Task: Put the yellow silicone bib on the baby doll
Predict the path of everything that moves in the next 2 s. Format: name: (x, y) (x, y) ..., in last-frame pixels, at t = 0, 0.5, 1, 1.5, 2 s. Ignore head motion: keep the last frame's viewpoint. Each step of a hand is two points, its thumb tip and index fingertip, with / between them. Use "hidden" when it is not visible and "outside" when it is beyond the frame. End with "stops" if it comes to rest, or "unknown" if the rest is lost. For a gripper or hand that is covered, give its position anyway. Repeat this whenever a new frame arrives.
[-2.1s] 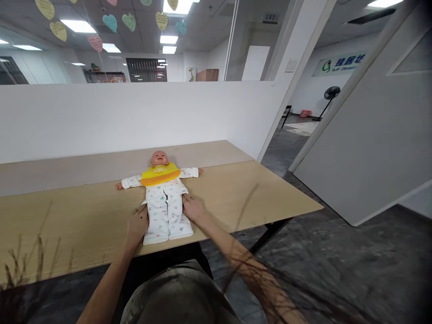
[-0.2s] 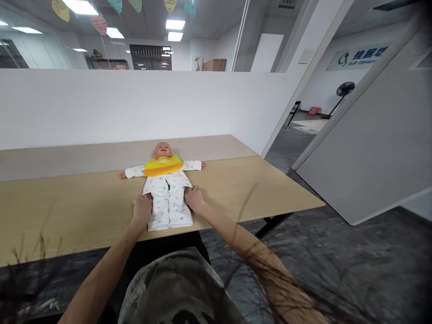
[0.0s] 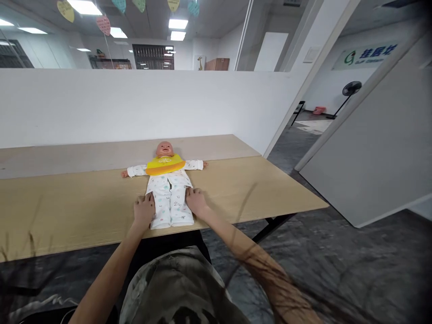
right hand: (191, 196)/(188, 189) (191, 200)/(186, 192) (188, 208)/(186, 198) (194, 225)/(192, 211) (197, 224)/(192, 215)

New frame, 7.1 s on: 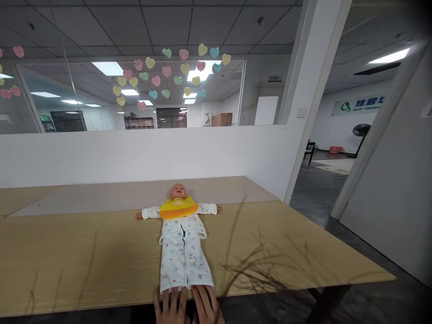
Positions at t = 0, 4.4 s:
left hand: (180, 307)/(185, 289) (174, 196)/(177, 195)
right hand: (204, 312)/(191, 289) (190, 195)/(188, 196)

